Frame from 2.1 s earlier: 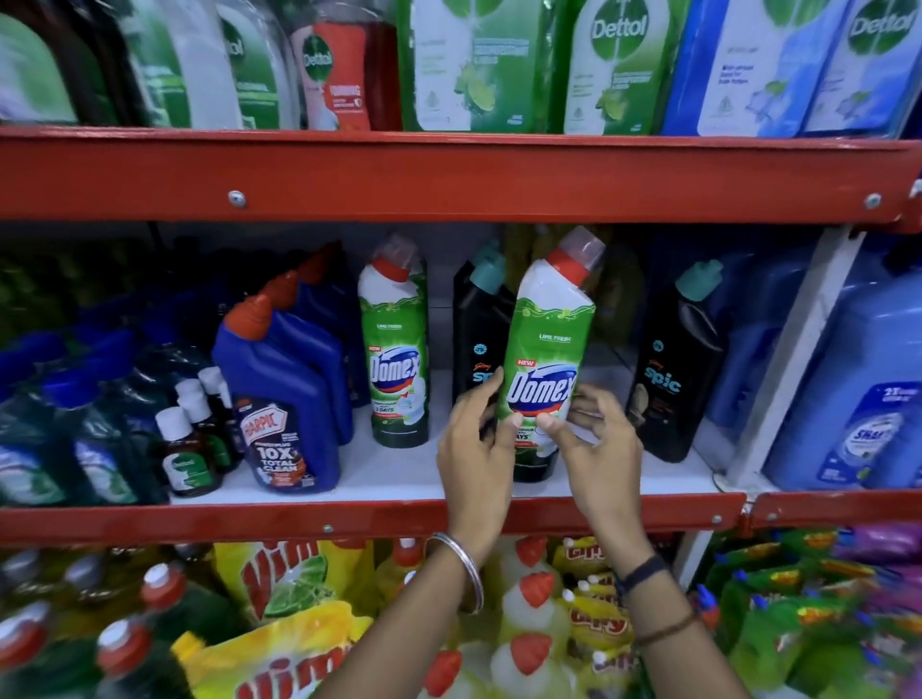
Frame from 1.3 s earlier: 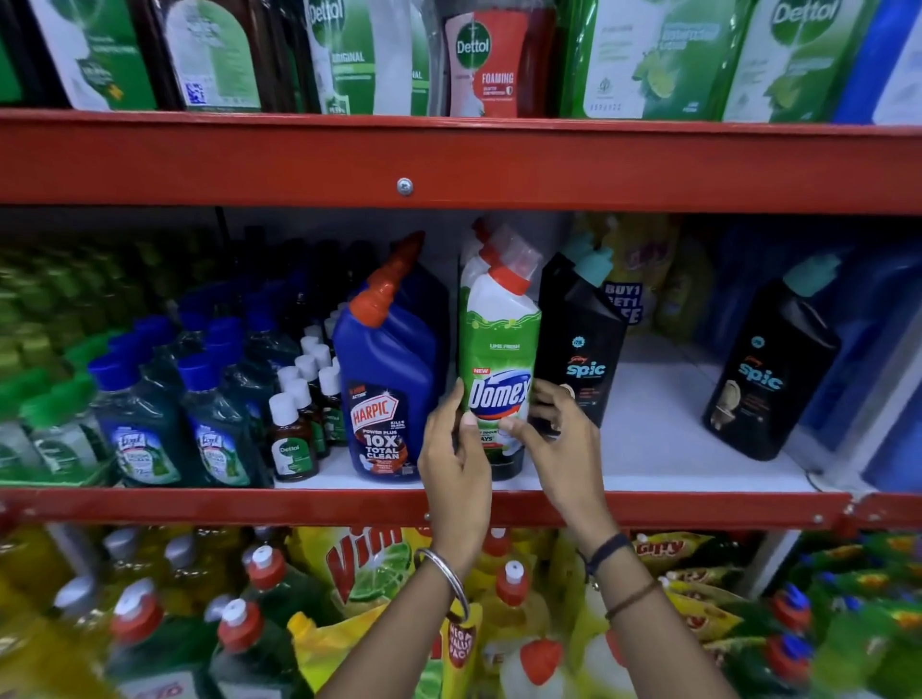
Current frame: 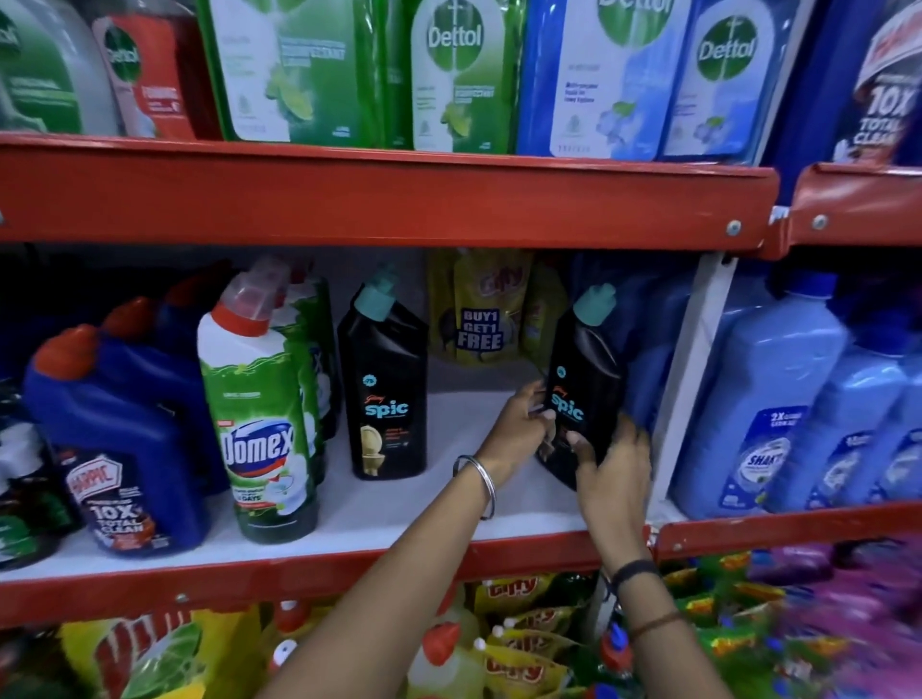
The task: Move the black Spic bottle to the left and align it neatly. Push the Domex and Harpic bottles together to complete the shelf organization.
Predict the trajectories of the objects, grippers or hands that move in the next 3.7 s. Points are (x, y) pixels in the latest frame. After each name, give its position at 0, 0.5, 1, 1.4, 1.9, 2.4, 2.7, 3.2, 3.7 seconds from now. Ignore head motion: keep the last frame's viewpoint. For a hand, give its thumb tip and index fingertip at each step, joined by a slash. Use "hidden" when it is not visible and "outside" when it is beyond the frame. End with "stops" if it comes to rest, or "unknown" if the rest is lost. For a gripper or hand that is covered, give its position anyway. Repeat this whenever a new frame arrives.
green Domex bottle: (256, 415) (256, 415) (256, 415) (256, 415) (256, 415) (256, 415) (251, 413) (235, 415) (208, 426)
black Spic bottle: (581, 389) (520, 391) (403, 410) (392, 417) (384, 420) stops
left hand: (545, 420)/(548, 383) (488, 426)/(477, 388) (373, 460)/(352, 413) (362, 466)/(341, 418) (351, 493)/(330, 430) (255, 511)/(252, 460) (194, 472)/(210, 427) (177, 472)/(214, 423) outside
right hand: (582, 438)/(617, 413) (527, 438)/(552, 400) (420, 465)/(438, 420) (407, 471)/(423, 432) (431, 460)/(409, 446) (335, 511)/(343, 465) (261, 502)/(306, 437) (270, 478)/(276, 444) (90, 523)/(175, 454)

